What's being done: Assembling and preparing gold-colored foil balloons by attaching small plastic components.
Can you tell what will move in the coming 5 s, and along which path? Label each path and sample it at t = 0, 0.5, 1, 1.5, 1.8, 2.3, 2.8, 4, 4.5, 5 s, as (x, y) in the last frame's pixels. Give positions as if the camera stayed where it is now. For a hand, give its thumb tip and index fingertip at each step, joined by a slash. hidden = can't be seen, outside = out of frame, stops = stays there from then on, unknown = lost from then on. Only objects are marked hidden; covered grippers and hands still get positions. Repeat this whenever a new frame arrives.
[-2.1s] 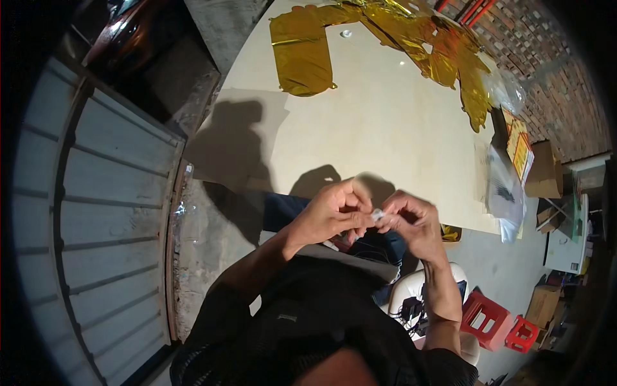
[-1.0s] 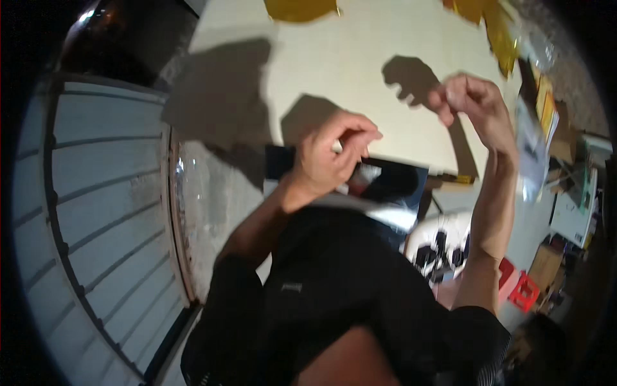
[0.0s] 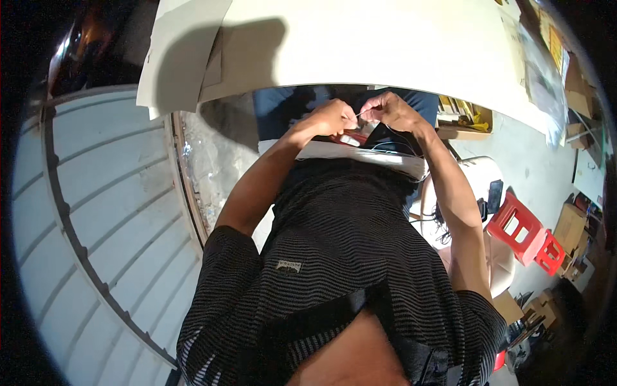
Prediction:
white ribbon: (360, 115) (351, 128) (342, 123) (369, 141) (369, 145) (366, 117) (370, 101) (366, 107) (367, 126) (370, 115)
left hand: (352, 127)/(352, 124) (349, 116)/(352, 122) (330, 105)/(340, 95) (347, 157)/(365, 157) (350, 154)/(367, 157) (351, 117)/(368, 117) (362, 103)/(378, 98) (358, 104)/(371, 107) (362, 138)/(374, 129) (368, 136)/(373, 114)
right hand: (367, 115)/(364, 117) (359, 117)/(341, 144) (346, 142)/(344, 149) (381, 120)/(379, 128) (387, 128)/(384, 133) (368, 147)/(366, 153) (371, 144)/(363, 153) (374, 141)/(368, 153) (384, 108)/(379, 121) (371, 130)/(369, 126)

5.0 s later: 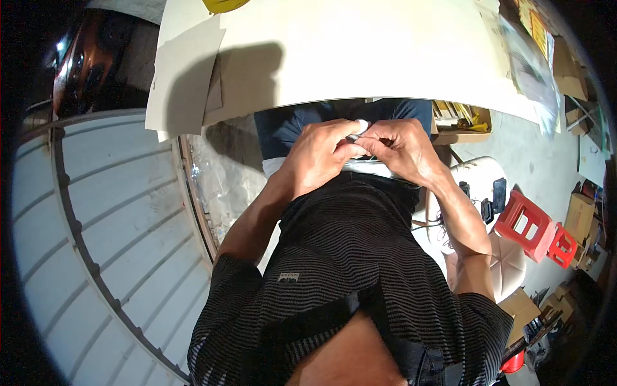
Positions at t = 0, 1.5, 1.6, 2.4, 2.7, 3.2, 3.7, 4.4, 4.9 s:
white ribbon: (361, 127) (356, 173) (356, 173) (358, 172) (345, 157) (346, 133) outside outside outside
left hand: (360, 147)/(364, 125) (364, 167)/(370, 176) (363, 165)/(369, 176) (366, 165)/(365, 174) (354, 147)/(348, 146) (332, 100)/(339, 108) (294, 51)/(292, 51) (279, 52)/(281, 54) (341, 132)/(340, 127)
right hand: (363, 141)/(361, 138) (368, 161)/(369, 160) (368, 160)/(369, 160) (367, 159)/(369, 158) (361, 149)/(356, 142) (371, 123)/(365, 117) outside outside (391, 145)/(383, 142)

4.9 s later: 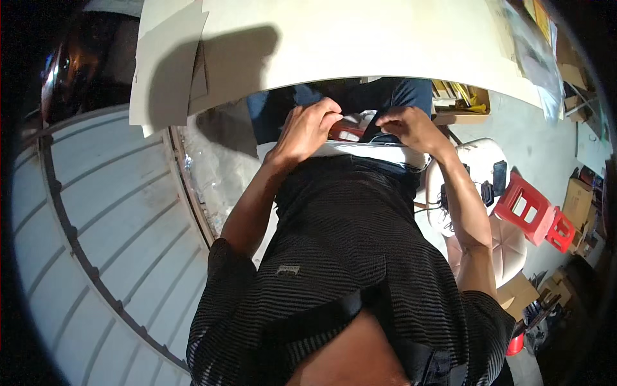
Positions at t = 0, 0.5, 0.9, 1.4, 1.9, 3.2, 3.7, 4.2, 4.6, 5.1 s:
white ribbon: hidden (363, 132) (363, 99) (352, 122) (362, 124) (409, 123) (331, 120) (319, 114) (359, 133) (368, 118)
left hand: (337, 115)/(336, 110) (343, 120)/(344, 119) (359, 96)/(362, 104) (333, 116)/(337, 121) (355, 129)/(361, 131) (411, 119)/(415, 127) (328, 123)/(334, 127) (304, 123)/(322, 104) (350, 125)/(354, 126) (351, 110)/(367, 116)
right hand: (389, 127)/(381, 124) (373, 129)/(367, 127) (365, 102)/(355, 99) (357, 127)/(352, 131) (371, 111)/(368, 120) (409, 143)/(405, 150) (337, 140)/(337, 151) (344, 138)/(347, 149) (384, 128)/(386, 142) (375, 105)/(374, 118)

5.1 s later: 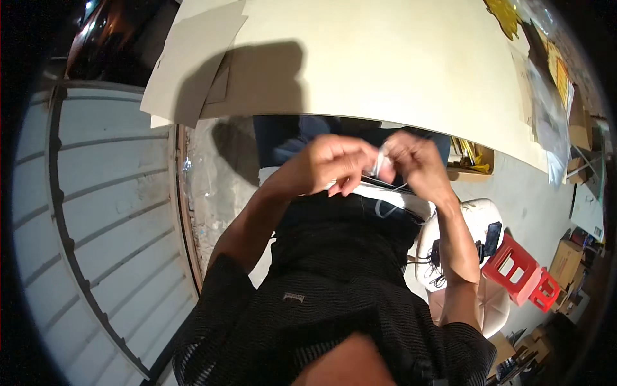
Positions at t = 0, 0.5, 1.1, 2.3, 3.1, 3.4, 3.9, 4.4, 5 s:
white ribbon: (379, 162) (382, 141) (377, 130) hidden outside outside hidden hidden hidden
white ribbon: hidden hidden hidden hidden hidden hidden hidden (357, 169) (361, 149)
left hand: (365, 151)/(379, 161) (373, 149)/(382, 148) (371, 136)/(378, 136) (378, 154)/(382, 158) (358, 76)/(345, 65) (358, 80)/(357, 75) (351, 151)/(351, 146) (348, 170)/(344, 167) (354, 136)/(360, 133)
right hand: (388, 151)/(384, 163) (390, 159)/(387, 170) (385, 156)/(381, 169) (391, 168)/(391, 139) outside outside (421, 176)/(413, 175) (366, 169)/(364, 166) (364, 154)/(348, 172)

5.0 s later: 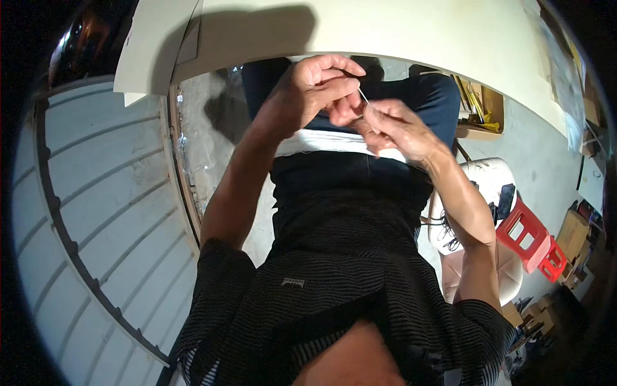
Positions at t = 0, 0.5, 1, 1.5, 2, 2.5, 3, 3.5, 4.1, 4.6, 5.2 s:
white ribbon: (363, 97) (354, 101) (378, 132) (375, 102) (374, 84) (385, 123) (379, 99) (378, 94) (380, 122) (388, 95) (384, 119)
left hand: (354, 83)/(361, 80) (350, 92)/(358, 87) (365, 133)/(382, 130) (362, 111)/(381, 105) (364, 100)/(383, 89) (364, 112)/(385, 106) (374, 99)/(387, 98) (369, 105)/(385, 107) (373, 131)/(384, 127) (386, 131)/(396, 94) (372, 128)/(381, 128)
right hand: (368, 103)/(350, 125) (367, 128)/(367, 138) (393, 106)/(391, 119) (397, 124)/(396, 136) (383, 137)/(376, 143) (404, 101)/(398, 114) (404, 113)/(402, 129) (382, 128)/(381, 142) (390, 105)/(388, 117) (395, 103)/(386, 113) (390, 124)/(388, 111)

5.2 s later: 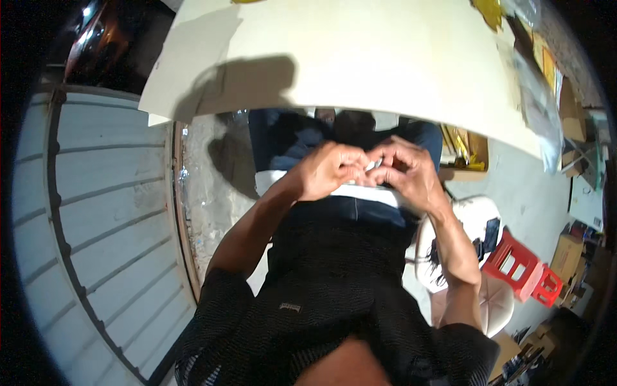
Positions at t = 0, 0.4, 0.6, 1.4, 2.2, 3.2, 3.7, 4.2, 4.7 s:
white ribbon: (372, 166) (369, 170) (374, 165) outside hidden hidden hidden hidden hidden
white ribbon: hidden hidden hidden hidden hidden hidden (359, 172) (371, 176) (370, 169)
left hand: (360, 174)/(368, 174) (367, 182)/(359, 169) (370, 177)/(365, 157) (311, 84)/(312, 74) (339, 166)/(338, 162) (340, 177)/(340, 173) (351, 178)/(350, 174) (356, 174)/(353, 170) (358, 169)/(352, 164)
right hand: (375, 170)/(374, 159) (370, 173)/(371, 172) (376, 158)/(378, 160) outside (362, 176)/(360, 175) (361, 184)/(365, 181) (363, 177)/(365, 178) (364, 169)/(366, 171) (363, 160)/(363, 162)

